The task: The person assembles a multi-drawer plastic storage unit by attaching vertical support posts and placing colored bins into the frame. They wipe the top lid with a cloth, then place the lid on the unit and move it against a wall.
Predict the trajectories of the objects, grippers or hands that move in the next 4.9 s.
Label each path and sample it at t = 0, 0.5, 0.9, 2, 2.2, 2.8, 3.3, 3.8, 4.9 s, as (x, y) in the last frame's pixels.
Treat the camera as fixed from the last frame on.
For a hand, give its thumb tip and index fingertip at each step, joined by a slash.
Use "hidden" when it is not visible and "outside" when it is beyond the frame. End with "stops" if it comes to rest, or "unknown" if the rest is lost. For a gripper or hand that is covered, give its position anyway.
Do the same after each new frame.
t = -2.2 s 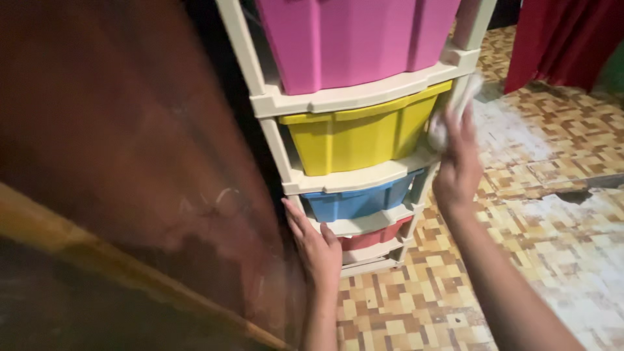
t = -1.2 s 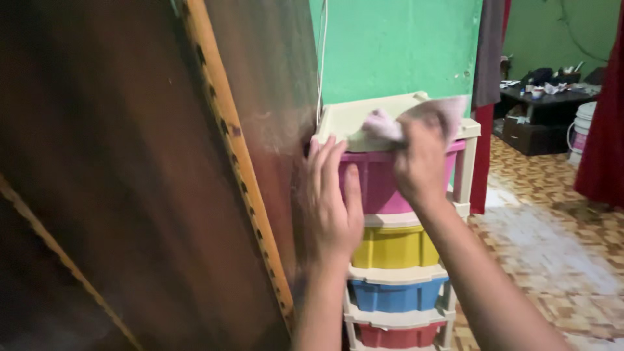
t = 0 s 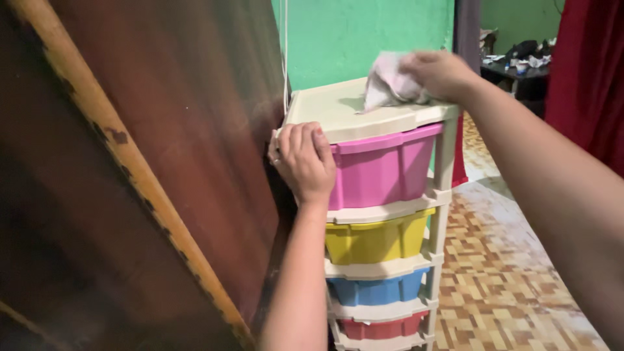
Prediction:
plastic storage unit with colored bins: (375, 219) (371, 225) (371, 218) (366, 221) (369, 231) (348, 226) (364, 211) (352, 202) (346, 118)
pink and white cloth: (392, 82) (437, 176) (442, 187) (451, 217) (437, 151) (438, 93) (339, 104) (365, 94) (372, 111)
left hand: (318, 130)/(319, 130) (399, 133)/(379, 130) (399, 131)/(379, 125) (398, 124)/(380, 118) (395, 124)/(382, 117) (344, 108)/(342, 93) (319, 53)/(348, 75) (333, 99)/(323, 98) (331, 121)/(322, 121)
right hand: (409, 76)/(404, 75) (416, 173)/(405, 172) (426, 182)/(413, 182) (426, 171)/(457, 151) (422, 125)/(462, 97) (449, 87)/(449, 71) (352, 106)/(353, 106) (352, 104)/(365, 98) (373, 93)/(367, 94)

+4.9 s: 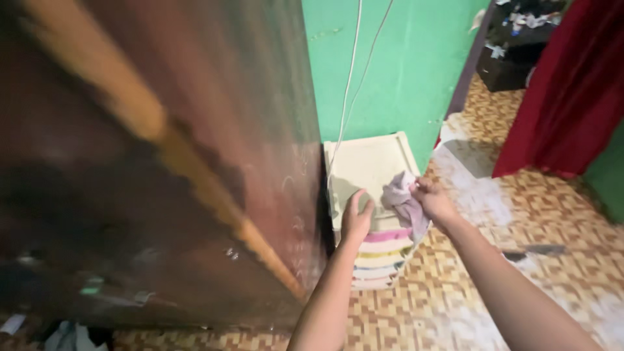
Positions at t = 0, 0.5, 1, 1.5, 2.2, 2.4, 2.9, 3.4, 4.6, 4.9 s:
pink and white cloth: (406, 202) (431, 227) (401, 213) (388, 209) (400, 156) (425, 202) (398, 160) (373, 229) (402, 202) (391, 208)
left hand: (372, 201)/(363, 190) (388, 194)/(394, 194) (374, 203)/(371, 201) (353, 222)/(336, 212) (350, 232)/(343, 204) (356, 233)/(351, 203) (357, 239)/(356, 212) (350, 220)/(348, 209) (383, 203)/(374, 205) (388, 221)/(381, 218)
right hand: (409, 190)/(403, 182) (450, 199)/(440, 190) (423, 194)/(414, 177) (371, 243)/(354, 227) (404, 164)/(404, 146) (431, 224)/(429, 210) (400, 171)/(398, 154) (369, 258)/(354, 248) (405, 211)/(392, 206) (400, 197)/(395, 196)

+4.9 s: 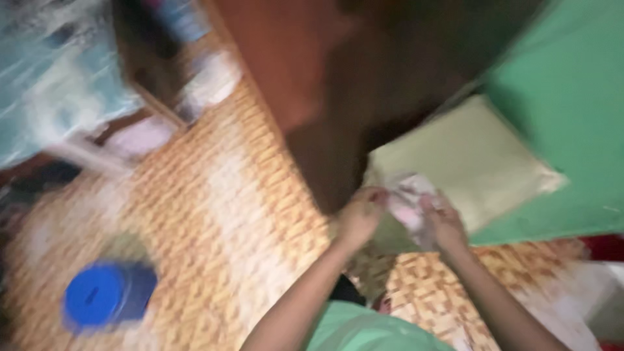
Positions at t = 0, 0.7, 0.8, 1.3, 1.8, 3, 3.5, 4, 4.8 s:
pink and white cloth: (409, 200) outside outside outside outside hidden outside outside outside
left hand: (381, 201)/(382, 193) outside outside outside outside outside outside outside outside
right hand: (426, 200)/(428, 197) outside outside outside outside outside outside outside outside

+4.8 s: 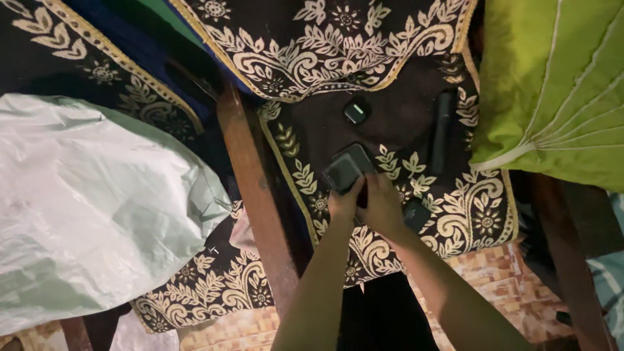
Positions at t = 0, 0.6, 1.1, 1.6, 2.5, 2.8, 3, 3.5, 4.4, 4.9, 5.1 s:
dark rectangular power bank with strap: (343, 174) (358, 128) (359, 129) (259, 224) hidden hidden hidden hidden hidden hidden hidden
black smartphone: (359, 159) (368, 148) (358, 160) (291, 235) hidden hidden hidden hidden hidden hidden hidden
black cylindrical flashlight: (441, 132) (441, 132) (441, 132) (303, 175) hidden hidden hidden hidden hidden hidden hidden
rounded black case with loop: (415, 214) (390, 182) (387, 160) (331, 212) hidden hidden hidden hidden hidden hidden hidden
left hand: (362, 178)/(348, 181) (363, 135)/(347, 126) (362, 133)/(345, 127) (268, 210)/(272, 200) unknown
right hand: (353, 202)/(366, 172) (384, 183)/(403, 182) (379, 160)/(390, 152) (338, 203)/(341, 191) unknown

